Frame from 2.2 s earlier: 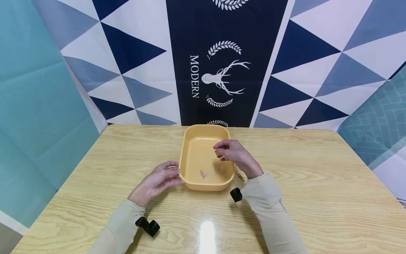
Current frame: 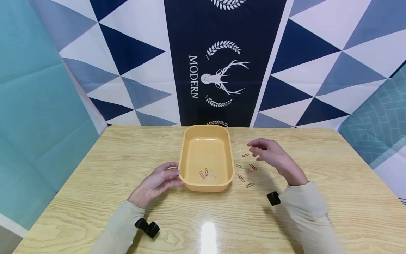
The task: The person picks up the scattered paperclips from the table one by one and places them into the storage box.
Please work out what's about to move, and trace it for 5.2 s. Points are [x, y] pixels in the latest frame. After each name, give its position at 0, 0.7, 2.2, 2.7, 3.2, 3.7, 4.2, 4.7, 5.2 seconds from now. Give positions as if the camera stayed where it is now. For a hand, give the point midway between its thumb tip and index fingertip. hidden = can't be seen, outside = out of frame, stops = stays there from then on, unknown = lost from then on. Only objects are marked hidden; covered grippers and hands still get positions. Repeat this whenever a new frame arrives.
red paperclip: [249, 186] [249, 186] [252, 186] [259, 182] [262, 184] [261, 174] [264, 172] [257, 164] [239, 156]
right hand: [256, 147] [273, 162] [259, 182] [267, 182] [269, 184] [267, 173] [268, 167] [262, 158] [246, 151]

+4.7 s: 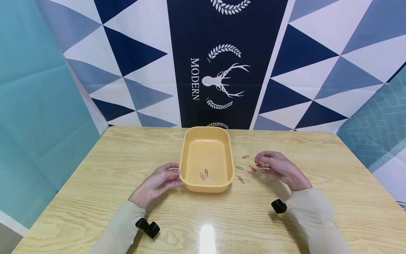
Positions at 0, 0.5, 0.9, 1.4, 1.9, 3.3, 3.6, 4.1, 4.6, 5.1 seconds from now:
red paperclip: [257, 165] [239, 158] [219, 153] [218, 157] [218, 156] [209, 171] stops
right hand: [262, 159] [246, 153] [227, 151] [224, 153] [224, 153] [223, 150] [224, 144] [242, 146] [261, 150] [262, 158]

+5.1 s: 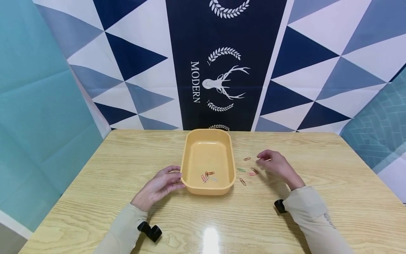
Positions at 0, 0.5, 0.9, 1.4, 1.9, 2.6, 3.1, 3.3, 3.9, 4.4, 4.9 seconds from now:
red paperclip: [254, 171] [254, 171] [257, 168] [258, 170] [262, 172] [262, 169] [258, 165] [247, 156] [221, 155] [219, 157] [219, 158]
right hand: [264, 160] [262, 168] [263, 170] [265, 170] [267, 168] [268, 166] [263, 161] [253, 156] [228, 154] stops

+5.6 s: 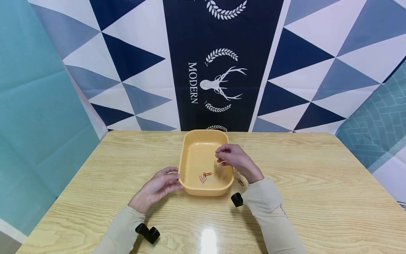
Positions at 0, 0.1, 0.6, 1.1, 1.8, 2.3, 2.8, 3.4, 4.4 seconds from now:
red paperclip: [215, 166] [218, 174] stops
pink paperclip: [250, 174] [250, 174] [250, 174] [250, 174] [250, 174] [250, 174] [250, 174] [253, 176] [258, 173]
right hand: [223, 155] [223, 154] [223, 151] [230, 147] [260, 153] [263, 159] [259, 168] [258, 172] [265, 173]

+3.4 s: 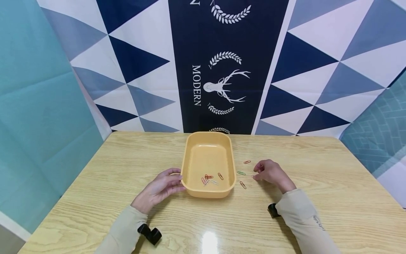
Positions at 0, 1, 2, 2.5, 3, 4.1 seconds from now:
pink paperclip: [255, 179] [261, 175] [263, 175] [264, 175] [268, 174] [259, 165]
right hand: [261, 175] [268, 176] [270, 174] [272, 173] [276, 168] [265, 158]

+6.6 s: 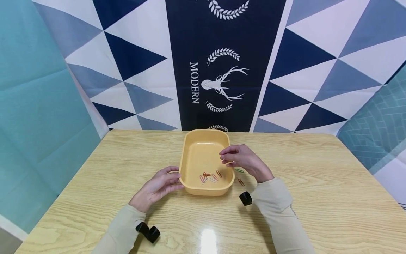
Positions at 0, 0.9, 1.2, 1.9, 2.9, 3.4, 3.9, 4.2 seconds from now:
right hand: [228, 155] [235, 151] [249, 151] [260, 158] [252, 178] [252, 178] [250, 181] [253, 184]

